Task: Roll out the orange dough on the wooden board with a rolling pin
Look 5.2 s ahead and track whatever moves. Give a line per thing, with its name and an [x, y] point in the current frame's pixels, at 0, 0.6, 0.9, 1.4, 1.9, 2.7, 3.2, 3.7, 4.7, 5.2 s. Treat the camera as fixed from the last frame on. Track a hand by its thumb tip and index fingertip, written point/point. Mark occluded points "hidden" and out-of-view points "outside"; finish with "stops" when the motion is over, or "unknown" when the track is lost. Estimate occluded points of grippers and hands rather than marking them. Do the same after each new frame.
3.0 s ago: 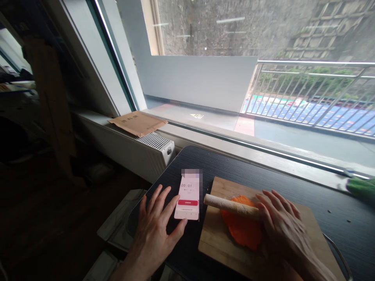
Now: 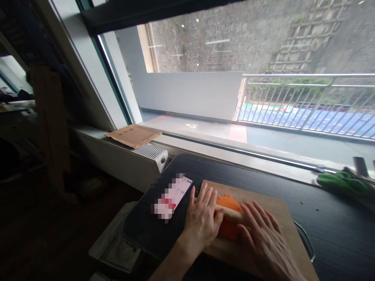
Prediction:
wooden rolling pin: [233, 215] [235, 207] [231, 210] [233, 208] [230, 203] [226, 206] [261, 204] [248, 212] [235, 214] [235, 211]
orange dough: [229, 218] [229, 215] [228, 215] [228, 214] [225, 213] [223, 211] [227, 215] [231, 223] [227, 228] [229, 226]
left hand: [224, 201]/[218, 185] [225, 193]/[220, 180] [223, 193]/[220, 182] [225, 190]/[222, 181] [223, 185]/[221, 178] [199, 197]/[203, 185] [227, 195]/[223, 200] [221, 214]/[217, 201] [214, 231]/[216, 224] [213, 232]/[216, 225]
right hand: [242, 216]/[239, 201] [242, 217]/[242, 201] [238, 230]/[240, 207] [236, 230]/[240, 207] [233, 222]/[238, 203] [241, 224]/[233, 207] [271, 217]/[266, 213] [262, 225]/[252, 218] [230, 199]/[230, 192] [229, 197]/[230, 188]

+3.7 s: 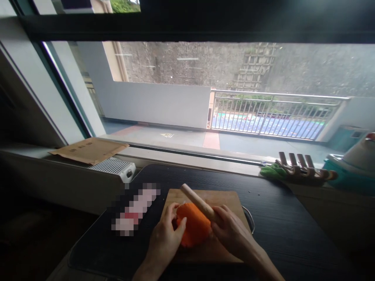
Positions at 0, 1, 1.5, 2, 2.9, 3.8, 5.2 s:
wooden rolling pin: [207, 211] [198, 216] [198, 213] [197, 218] [196, 208] [196, 208] [207, 196]
orange dough: [192, 225] [190, 231] [191, 228] [189, 230] [190, 227] [190, 229] [181, 216]
left hand: [183, 218]/[180, 207] [176, 236]/[179, 229] [175, 237]/[178, 230] [173, 238]/[178, 233] [171, 239]/[176, 235] [171, 239]/[176, 235] [179, 211]/[174, 199]
right hand: [217, 219]/[210, 215] [193, 203]/[195, 196] [192, 201]/[195, 193] [186, 204]/[188, 196] [185, 203]/[185, 197] [187, 202]/[186, 197] [209, 203]/[210, 203]

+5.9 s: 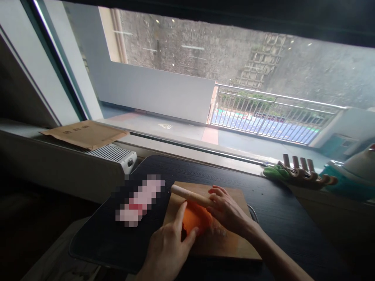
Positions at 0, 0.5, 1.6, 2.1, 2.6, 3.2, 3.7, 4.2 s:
wooden rolling pin: [205, 202] [199, 214] [200, 211] [202, 201] [203, 198] [222, 197] [213, 211] [211, 214]
orange dough: [196, 219] [195, 227] [194, 226] [195, 224] [196, 221] [198, 214] [204, 214] [200, 217]
left hand: [190, 226]/[188, 210] [183, 228]/[188, 229] [181, 228]/[185, 233] [181, 228]/[185, 233] [182, 224]/[186, 220] [194, 196]/[191, 195] [189, 220]/[192, 217] [186, 232]/[193, 224]
right hand: [210, 210]/[209, 208] [189, 200]/[191, 189] [192, 197]/[191, 189] [193, 197]/[193, 189] [195, 193]/[196, 184] [226, 204]/[224, 200] [222, 217]/[217, 212] [197, 191]/[196, 185]

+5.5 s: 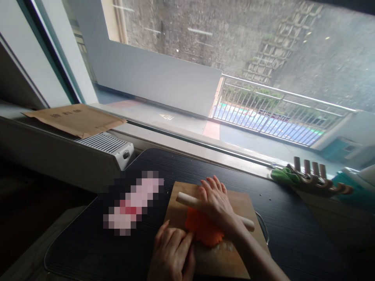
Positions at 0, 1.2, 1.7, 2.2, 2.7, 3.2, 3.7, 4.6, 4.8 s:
wooden rolling pin: [214, 211] [216, 209] [208, 217] [207, 202] [206, 205] [206, 216] [209, 206] [209, 222] [209, 216]
orange dough: [204, 225] [210, 222] [205, 224] [206, 219] [206, 222] [203, 223] [205, 217] [207, 222] [207, 221]
left hand: [187, 244]/[196, 234] [199, 207]/[202, 197] [192, 214]/[192, 194] [191, 212]/[190, 191] [190, 217]/[193, 197] [190, 218]/[195, 198] [193, 216]/[196, 198] [196, 223]/[200, 201] [196, 224]/[199, 202]
right hand: [202, 187]/[201, 181] [230, 216]/[223, 212] [222, 208]/[217, 198] [212, 206]/[212, 193] [210, 202]/[209, 190] [211, 214]/[210, 196] [213, 226]/[214, 207] [212, 233]/[216, 210] [213, 233]/[218, 209]

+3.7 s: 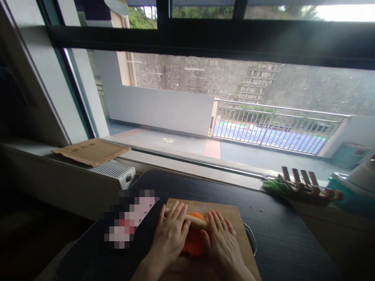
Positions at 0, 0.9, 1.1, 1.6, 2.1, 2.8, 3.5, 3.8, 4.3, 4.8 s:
wooden rolling pin: [199, 222] [197, 238] [197, 232] [197, 238] [202, 228] [206, 228] [204, 229] stops
left hand: [182, 233]/[186, 215] [185, 240]/[187, 217] [185, 241]/[187, 217] [186, 243]/[189, 218] [191, 228]/[192, 211] [201, 215]/[201, 207] [194, 223]/[195, 212] [195, 225]/[194, 213] [192, 221]/[192, 210] [195, 223]/[193, 210]
right hand: [203, 244]/[205, 224] [202, 251]/[206, 226] [203, 251]/[207, 226] [203, 263]/[212, 233] [207, 260]/[212, 232] [210, 260]/[214, 232] [214, 235]/[215, 225] [214, 232]/[214, 230] [213, 226]/[214, 220] [214, 225]/[212, 216]

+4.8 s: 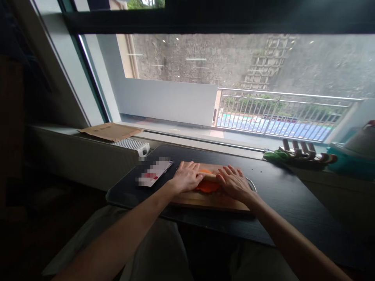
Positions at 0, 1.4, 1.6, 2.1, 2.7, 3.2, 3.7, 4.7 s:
wooden rolling pin: [210, 177] [208, 168] [208, 168] [208, 167] [207, 168] [206, 173] [205, 176] [204, 168]
left hand: [204, 172]/[201, 166] [205, 161]/[200, 163] [204, 164]/[199, 162] [204, 161]/[199, 161] [202, 160]/[198, 158] [199, 167]/[198, 162] [198, 173]/[195, 165] [198, 161]/[196, 157]
right hand: [219, 174]/[218, 171] [218, 165]/[217, 166] [217, 167]/[217, 168] [217, 162]/[218, 165] [215, 163]/[216, 166] [215, 169]/[217, 168] [214, 176]/[217, 168] [212, 161]/[214, 164]

